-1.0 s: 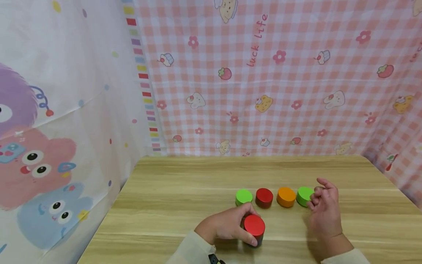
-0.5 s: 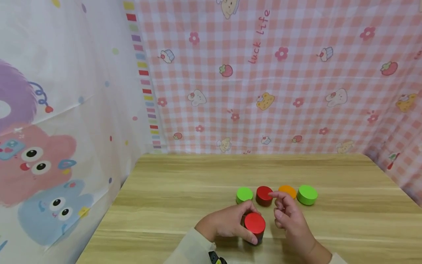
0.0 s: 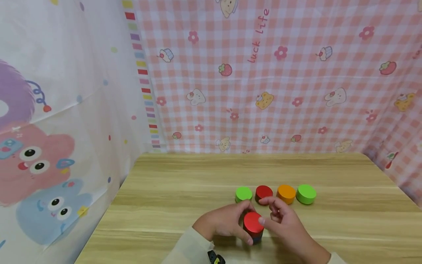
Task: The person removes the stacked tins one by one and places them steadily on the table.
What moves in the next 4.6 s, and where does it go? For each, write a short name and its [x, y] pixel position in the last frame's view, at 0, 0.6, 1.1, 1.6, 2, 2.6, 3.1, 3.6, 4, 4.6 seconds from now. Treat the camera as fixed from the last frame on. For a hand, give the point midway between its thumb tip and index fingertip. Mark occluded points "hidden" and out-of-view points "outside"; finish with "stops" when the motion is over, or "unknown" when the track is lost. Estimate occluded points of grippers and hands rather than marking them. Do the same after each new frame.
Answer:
red round tin: [253, 224] [253, 224] [260, 217] [281, 199] [296, 190] [311, 186] [321, 185] [330, 187] [328, 192] hidden
right hand: [256, 206] [250, 216] [256, 211] [274, 194] [290, 186] [304, 182] [315, 181] [323, 183] [322, 187] unknown

